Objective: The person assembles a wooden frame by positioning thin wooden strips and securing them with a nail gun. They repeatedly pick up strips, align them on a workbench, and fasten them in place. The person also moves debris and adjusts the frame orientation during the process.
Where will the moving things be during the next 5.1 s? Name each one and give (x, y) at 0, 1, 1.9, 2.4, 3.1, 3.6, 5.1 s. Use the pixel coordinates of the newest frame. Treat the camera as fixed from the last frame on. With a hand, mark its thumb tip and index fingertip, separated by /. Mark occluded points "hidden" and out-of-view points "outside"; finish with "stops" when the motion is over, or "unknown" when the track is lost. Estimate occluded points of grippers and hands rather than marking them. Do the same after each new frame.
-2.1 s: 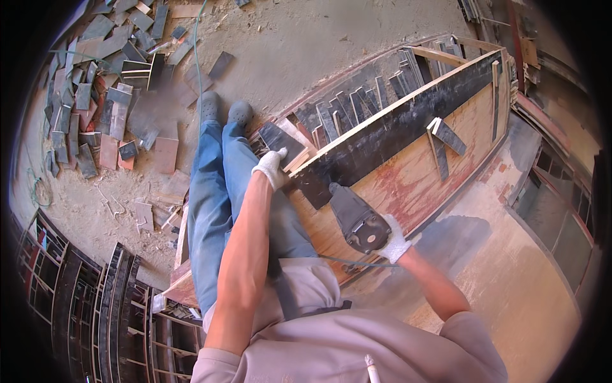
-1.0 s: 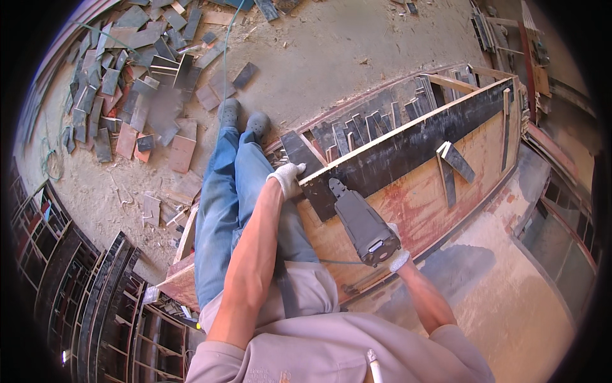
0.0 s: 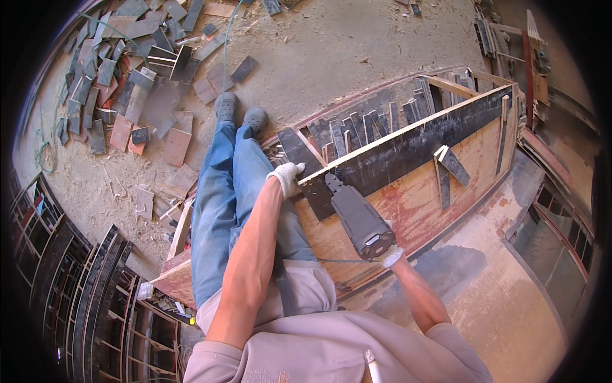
black pneumatic nail gun: (362, 220) (359, 220) hidden hidden (350, 242) (290, 237) (266, 235)
left hand: (304, 164)/(308, 164) (304, 163)/(307, 164) (303, 163)/(306, 164) (302, 162)/(307, 163) (288, 175)/(286, 171) (274, 172)/(277, 165) (242, 162)/(246, 153)

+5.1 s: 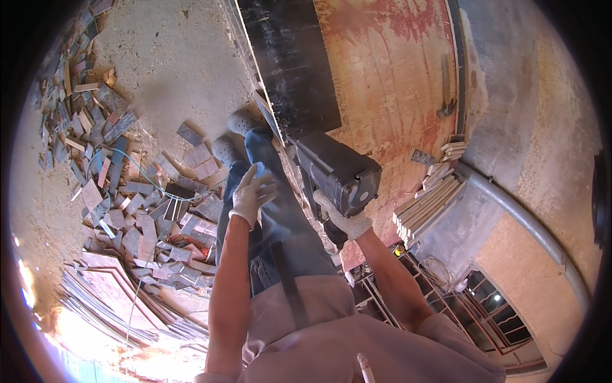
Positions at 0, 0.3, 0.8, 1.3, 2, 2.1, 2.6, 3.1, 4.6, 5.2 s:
black pneumatic nail gun: (337, 177) (338, 179) (335, 182) (411, 203) (367, 236) (367, 230) (375, 240) (384, 244) (390, 251) (363, 227)
silver strips of nails: hidden hidden hidden hidden hidden hidden (373, 254) (378, 251) (384, 249) (354, 239)
left hand: (259, 178)/(255, 166) (235, 193)/(233, 181) (227, 194)/(225, 184) (363, 196)/(375, 173) (332, 287)/(336, 285) (338, 286)/(341, 284) (342, 289)/(341, 283) (381, 242)/(373, 237) (381, 246)/(380, 243) (342, 231)/(339, 231)
right hand: (317, 198)/(321, 202) (319, 202)/(325, 207) (318, 204)/(325, 208) (404, 212)/(409, 226) (358, 223)/(353, 226) (354, 224)/(343, 227) (370, 247)/(366, 249) (378, 260)/(372, 256) (378, 265)/(369, 258) (350, 256)/(342, 255)

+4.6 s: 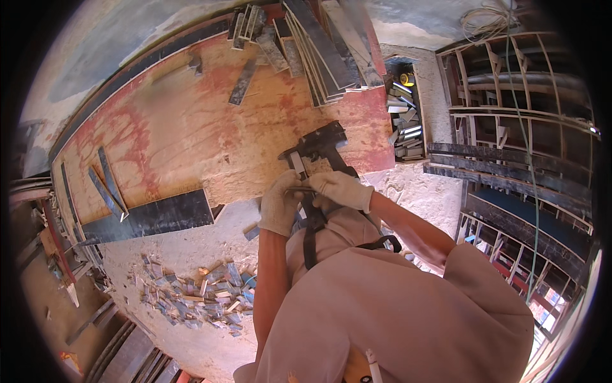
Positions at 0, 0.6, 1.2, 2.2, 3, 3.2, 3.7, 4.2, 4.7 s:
black pneumatic nail gun: (320, 153) (317, 154) (315, 159) (267, 255) (244, 300) (227, 301) (207, 295) (195, 285) (186, 272)
black plywood strip: (112, 180) (112, 180) (112, 180) (112, 177) (179, 179) (186, 173) (199, 179) stops
silver strips of nails: (300, 170) (307, 180) (295, 170) hidden hidden hidden hidden hidden hidden
left hand: (289, 179)/(294, 172) (300, 186)/(309, 182) (309, 201)/(295, 195) (131, 203)/(120, 216) (184, 216)/(187, 217) (193, 210)/(195, 210) (192, 207)/(216, 198) stops
right hand: (312, 186)/(310, 187) (322, 191)/(326, 193) (323, 148)/(328, 154) (256, 265)/(257, 275) (227, 307)/(228, 306) (209, 303)/(209, 303) (192, 298)/(201, 296) (179, 290)/(196, 283) (179, 282)/(196, 272)

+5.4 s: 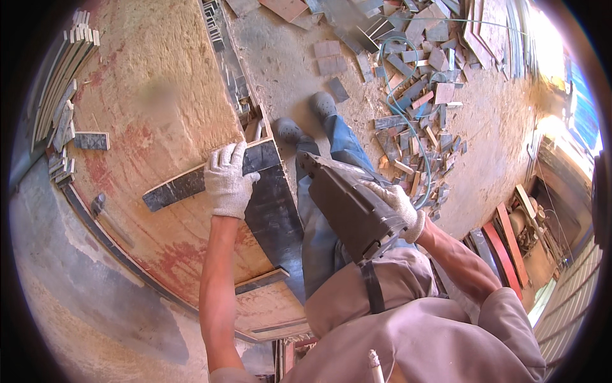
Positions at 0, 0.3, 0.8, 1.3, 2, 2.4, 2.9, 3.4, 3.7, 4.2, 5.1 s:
black pneumatic nail gun: (352, 209) (337, 201) (320, 197) (327, 204) (320, 196) (276, 201) (273, 204) (304, 194) (314, 187) (363, 134) (380, 195)
black plywood strip: (210, 176) (211, 175) (208, 177) (207, 177) (206, 176) (199, 181) (195, 184) (199, 179) (203, 177) (196, 188) (196, 188)
black plywood strip: (254, 282) (254, 282) (254, 282) (254, 282) (254, 282) (254, 282) (254, 282) (254, 282) (254, 282) (254, 282) (282, 308)
left hand: (255, 177)/(242, 143) (254, 177)/(242, 145) (256, 175)/(243, 142) (258, 173)/(244, 139) (235, 190)/(210, 154) (203, 189)/(194, 153) (201, 186)/(195, 153) (226, 174)/(214, 153) (227, 173)/(217, 154) (239, 215)/(217, 241) (316, 301)/(313, 294)
right hand: (364, 224)/(356, 186) (349, 215)/(341, 178) (330, 211)/(323, 177) (332, 215)/(326, 183) (324, 211)/(316, 178) (282, 221)/(274, 183) (286, 229)/(272, 194) (315, 219)/(299, 181) (328, 213)/(313, 181) (388, 174)/(383, 164) (395, 203)/(384, 193)

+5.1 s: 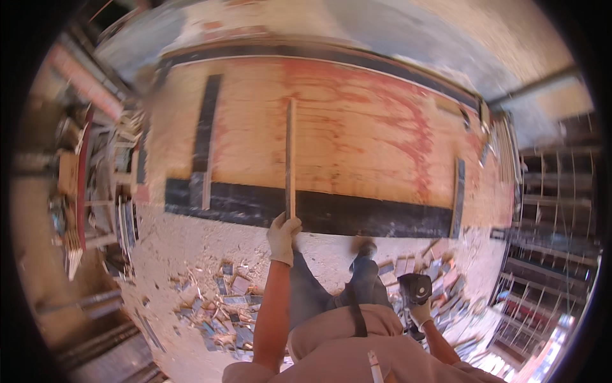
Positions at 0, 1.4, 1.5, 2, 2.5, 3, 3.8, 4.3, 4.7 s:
black pneumatic nail gun: (415, 292) (195, 171) (194, 170) (195, 186) (181, 197) (176, 198) (183, 196) (189, 194) (189, 198)
black plywood strip: (291, 161) (170, 248) (182, 240) (175, 221) (180, 217) (175, 219) stops
left hand: (293, 217)/(291, 213) (195, 247)/(195, 240) (202, 240)/(202, 232) (197, 220)/(195, 210) (202, 215)/(199, 207) stops
right hand: (405, 304)/(410, 295) (198, 184)/(199, 184) (197, 185)/(200, 184) (190, 171)/(188, 177) (180, 193)/(175, 188) (173, 198)/(175, 190) (178, 191)/(181, 188) (185, 189)/(185, 186) (184, 196)/(187, 189)

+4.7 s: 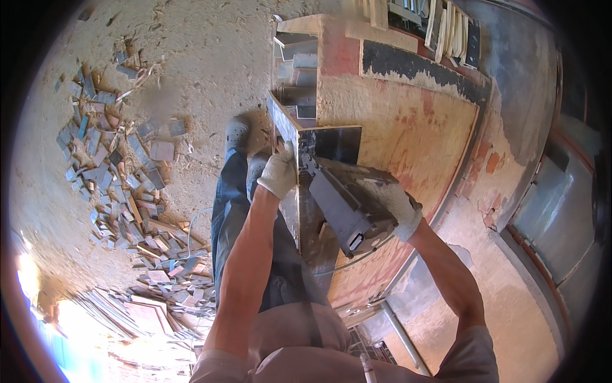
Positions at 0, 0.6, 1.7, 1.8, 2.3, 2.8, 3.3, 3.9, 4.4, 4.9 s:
black pneumatic nail gun: (349, 206) (361, 198) (353, 198) (356, 199) (349, 204) (377, 264) (352, 253) (359, 213) (360, 227) (360, 227)
black plywood strip: (400, 224) (400, 224) (400, 224) (400, 224) (400, 224) (400, 224) (408, 236) (473, 217) (419, 185) (388, 148)
left hand: (288, 143)/(299, 138) (288, 144)/(305, 142) (288, 143)/(305, 141) (289, 141)/(305, 140) (286, 144)/(304, 142) (322, 232)/(318, 193) (305, 206)/(309, 195) (343, 165)/(356, 157) (294, 157)/(308, 153) (296, 157)/(284, 133)
right hand: (358, 213)/(354, 183) (342, 230)/(343, 208) (331, 233)/(329, 214) (330, 236)/(328, 220) (327, 238)/(325, 224) (352, 275)/(357, 272) (341, 263)/(360, 251) (345, 231)/(371, 216) (361, 182)/(387, 163) (335, 152)/(343, 118)

